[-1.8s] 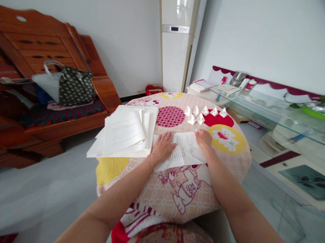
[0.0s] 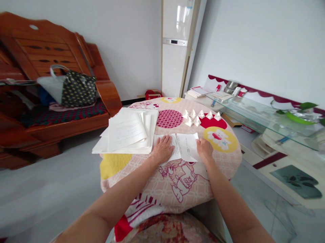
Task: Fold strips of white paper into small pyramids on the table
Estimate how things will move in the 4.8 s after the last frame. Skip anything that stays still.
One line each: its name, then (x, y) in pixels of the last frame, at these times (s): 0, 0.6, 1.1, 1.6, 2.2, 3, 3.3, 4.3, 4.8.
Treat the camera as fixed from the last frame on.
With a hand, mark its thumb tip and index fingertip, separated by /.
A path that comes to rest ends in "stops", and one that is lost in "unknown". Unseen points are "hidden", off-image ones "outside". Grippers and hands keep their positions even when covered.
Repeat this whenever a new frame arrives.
white paper piece with little print: (189, 147) (190, 147) (192, 148) (194, 148) (197, 148) (194, 131) (195, 134) (188, 132) (184, 131)
white paper piece with dense print: (172, 148) (173, 148) (173, 149) (174, 149) (172, 149) (171, 145) (162, 130) (170, 126) (168, 125)
left hand: (172, 146)/(171, 138) (173, 146)/(171, 138) (172, 146)/(171, 138) (172, 146)/(171, 138) (172, 146)/(171, 138) (161, 131)/(162, 132) (145, 124)/(146, 117) (165, 127)/(166, 130) (175, 126)/(170, 129)
right hand: (197, 140)/(198, 143) (199, 141)/(201, 145) (201, 144)/(201, 148) (203, 144)/(204, 148) (207, 144)/(207, 149) (204, 125)/(207, 131) (206, 128)/(207, 135) (197, 130)/(198, 132) (193, 133)/(193, 133)

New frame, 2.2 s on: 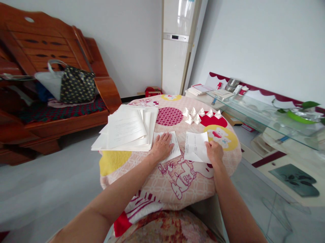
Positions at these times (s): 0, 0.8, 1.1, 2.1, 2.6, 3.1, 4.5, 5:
white paper piece with little print: (197, 146) (194, 129) (195, 132) (188, 130) (184, 129) (182, 139) (182, 146) (183, 146)
white paper piece with dense print: (172, 146) (171, 142) (163, 126) (170, 121) (171, 117) stops
left hand: (172, 144)/(171, 135) (160, 129)/(162, 130) (145, 121)/(146, 115) (165, 124)/(166, 127) (175, 124)/(170, 127) (173, 142)/(169, 143) (180, 153)/(186, 152) (179, 154)/(186, 150)
right hand: (206, 142)/(207, 148) (204, 123)/(207, 129) (206, 126)/(208, 133) (197, 128)/(198, 130) (193, 131)/(193, 132) (192, 144)/(193, 147) (190, 146)/(193, 148) (189, 142)/(189, 143)

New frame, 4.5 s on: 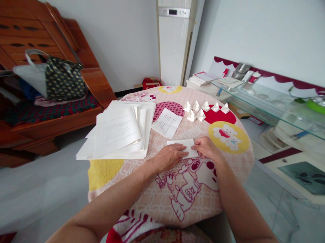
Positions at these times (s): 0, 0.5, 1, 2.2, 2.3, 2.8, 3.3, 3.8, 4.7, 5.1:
white paper piece with little print: (184, 148) (185, 148) (183, 149) (180, 147) (181, 146) stops
left hand: (182, 157)/(188, 155) (180, 157)/(188, 153) (177, 159)/(185, 150) (178, 148)/(183, 138) (177, 144)/(180, 139) (170, 135)/(171, 130) (176, 138)/(176, 128) (172, 143)/(174, 127) (178, 162)/(184, 150) (174, 152)/(182, 151)
right hand: (193, 147)/(197, 151) (192, 144)/(192, 145) (188, 158)/(189, 157) (190, 147)/(191, 143) (191, 145)/(191, 140) (192, 142)/(191, 138) (189, 135)/(187, 130) (187, 137)/(185, 129) (191, 145)/(185, 145) (194, 149)/(186, 149)

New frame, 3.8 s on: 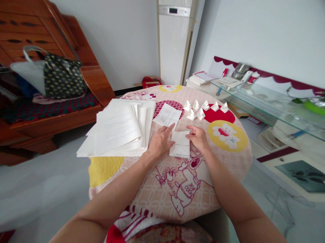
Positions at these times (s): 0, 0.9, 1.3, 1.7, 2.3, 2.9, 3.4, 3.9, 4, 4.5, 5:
left hand: (172, 141)/(175, 125) (178, 160)/(184, 148) (174, 150)/(181, 149) (178, 146)/(179, 152) (172, 141)/(172, 132) (172, 141)/(171, 130) (172, 141)/(170, 130) (173, 140)/(169, 129) (172, 140)/(169, 129) (170, 140)/(172, 129) (175, 144)/(183, 142)
right hand: (187, 136)/(185, 128) (190, 143)/(185, 143) (194, 147)/(186, 147) (190, 147)/(194, 153) (187, 143)/(186, 133) (187, 143)/(184, 141) stops

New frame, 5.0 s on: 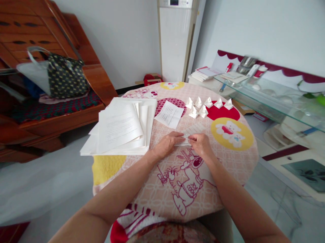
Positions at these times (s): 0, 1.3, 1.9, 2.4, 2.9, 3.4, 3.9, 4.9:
left hand: (176, 143)/(185, 140) (179, 144)/(187, 141) (180, 144)/(187, 139) (173, 144)/(183, 139) (172, 138)/(180, 134) (178, 143)/(181, 132) (175, 141)/(181, 131) (175, 141)/(182, 142)
right hand: (189, 140)/(186, 138) (189, 146)/(187, 146) (187, 145)/(186, 144) (187, 145)/(186, 144) (187, 145)/(187, 140) (189, 140)/(188, 138) (187, 138)/(190, 141) (193, 132)/(194, 136)

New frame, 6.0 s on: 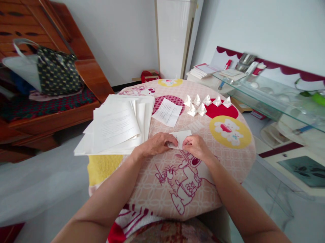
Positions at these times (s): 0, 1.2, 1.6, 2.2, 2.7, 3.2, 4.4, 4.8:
left hand: (171, 147)/(179, 148) (177, 139)/(176, 140) (177, 137)/(176, 139) (175, 137)/(174, 138) stops

